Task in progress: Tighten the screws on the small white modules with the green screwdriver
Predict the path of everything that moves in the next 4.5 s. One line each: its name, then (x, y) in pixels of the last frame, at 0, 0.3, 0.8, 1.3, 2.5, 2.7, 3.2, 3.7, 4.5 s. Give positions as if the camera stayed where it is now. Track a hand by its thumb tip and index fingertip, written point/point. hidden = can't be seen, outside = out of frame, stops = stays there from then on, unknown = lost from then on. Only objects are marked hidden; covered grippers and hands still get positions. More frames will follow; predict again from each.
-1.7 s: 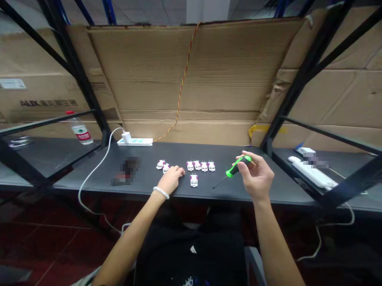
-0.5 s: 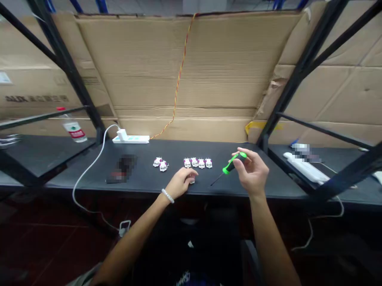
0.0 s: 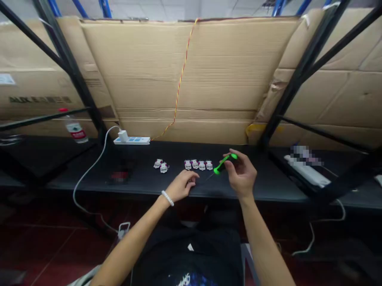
green and black screwdriver: (219, 168) (209, 166) (205, 165) (200, 164) stops
right hand: (225, 161)/(228, 151) (213, 160)/(216, 149) (207, 160)/(210, 150) (203, 154)/(199, 141) (201, 156)/(195, 139) (195, 158)/(194, 144) (202, 156)/(196, 140) (197, 158)/(195, 145) (197, 160)/(197, 146)

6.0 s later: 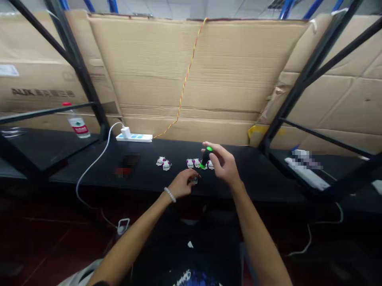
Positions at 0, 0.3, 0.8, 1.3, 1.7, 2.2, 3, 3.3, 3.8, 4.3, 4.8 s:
green and black screwdriver: (204, 164) (203, 163) (204, 164) (203, 164) (203, 164) (204, 163) (203, 161) (203, 162) (202, 163) (203, 163) (216, 164)
small white module: (195, 181) (194, 181) (195, 180) (194, 181) (194, 181) (194, 181) (195, 178) (195, 178) (194, 178) (194, 178) (183, 173)
left hand: (193, 184)/(200, 180) (193, 183)/(200, 180) (193, 183)/(200, 180) (193, 183)/(200, 181) (192, 183)/(200, 181) (193, 183)/(200, 181) (195, 181)/(199, 176) (194, 182)/(198, 177) (194, 181)/(198, 177) (194, 182)/(197, 177) (182, 177)/(184, 172)
right hand: (209, 155)/(204, 143) (208, 155)/(202, 142) (205, 155)/(203, 143) (204, 156)/(202, 143) (202, 157)/(201, 142) (209, 156)/(207, 138) (208, 156)/(204, 141) (207, 156)/(204, 141) (201, 156)/(202, 144) (199, 155)/(203, 146) (219, 154)/(225, 146)

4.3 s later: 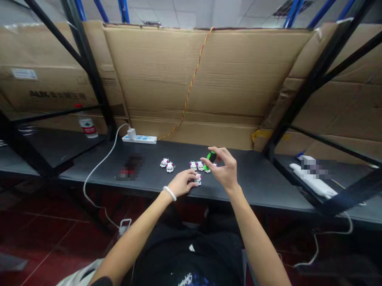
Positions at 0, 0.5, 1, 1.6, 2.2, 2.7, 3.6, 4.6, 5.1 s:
green and black screwdriver: (208, 166) (221, 167) (231, 173) (236, 173) (237, 176) (236, 175) (228, 184) (215, 186) (221, 187)
small white module: (198, 180) (186, 175) (187, 165) stops
small white module: (170, 167) (170, 167) (173, 172) (176, 178) (194, 181) stops
left hand: (197, 184)/(201, 180) (185, 179)/(187, 175) (177, 166)/(181, 160) (175, 182)/(179, 178) (169, 165)/(174, 168) (172, 169)/(175, 173) (193, 175)/(194, 178) (207, 179)/(205, 179) (207, 180)/(204, 178)
right hand: (203, 158)/(207, 149) (223, 157)/(229, 150) (233, 164)/(239, 157) (239, 165)/(248, 157) (239, 166)/(247, 158) (238, 166)/(245, 159) (218, 182)/(213, 177) (209, 181)/(201, 178) (211, 179)/(206, 179)

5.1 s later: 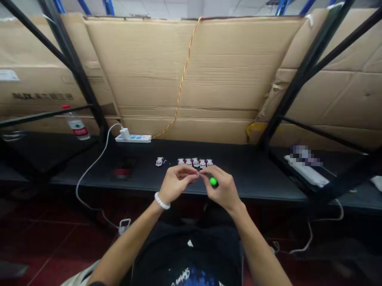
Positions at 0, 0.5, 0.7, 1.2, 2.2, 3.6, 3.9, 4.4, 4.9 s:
green and black screwdriver: (214, 183) (205, 182) (203, 181) (215, 177) (207, 163) (193, 162) stops
left hand: (200, 177)/(197, 175) (195, 175)/(194, 176) (190, 174)/(191, 176) (188, 177)/(188, 180) (189, 182)/(189, 183) (190, 182)/(189, 182) stops
right hand: (203, 176)/(199, 176) (197, 176)/(193, 176) (196, 177)/(193, 176) (206, 171)/(203, 170) (208, 157)/(214, 142) (193, 158)/(194, 141) (189, 156)/(189, 145) (195, 155)/(190, 141) (196, 159)/(192, 147)

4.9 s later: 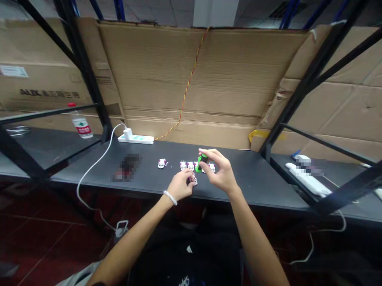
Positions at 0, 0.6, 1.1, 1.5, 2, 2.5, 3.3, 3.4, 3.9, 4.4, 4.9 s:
right hand: (201, 163)/(197, 151) (199, 161)/(199, 148) (201, 159)/(197, 146) (199, 159)/(199, 145) (204, 158)/(199, 144) (200, 160)/(199, 147) (199, 160)/(199, 148) (202, 159)/(200, 146) (203, 159)/(200, 146) (199, 161)/(199, 149) (198, 161)/(199, 145)

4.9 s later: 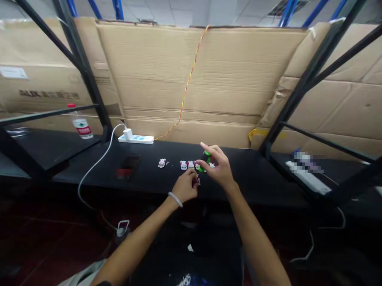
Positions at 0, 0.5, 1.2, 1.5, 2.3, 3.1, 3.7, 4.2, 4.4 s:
green and black screwdriver: (202, 166) (202, 165) (200, 164) (201, 164) (202, 165) (201, 165) (223, 170) (240, 172) (239, 172)
left hand: (197, 184)/(196, 185) (196, 184)/(197, 185) (196, 183)/(198, 184) (196, 184)/(198, 185) (196, 184)/(198, 184) (196, 183)/(198, 184) (195, 184)/(196, 186) (167, 163)/(171, 164) (170, 166)/(174, 166)
right hand: (198, 160)/(199, 144) (200, 159)/(197, 147) (202, 158)/(198, 147) (205, 157)/(200, 142) (204, 159)/(199, 145) (204, 159)/(199, 146) (231, 160)/(233, 151) (250, 161)/(253, 153) (249, 162)/(251, 154)

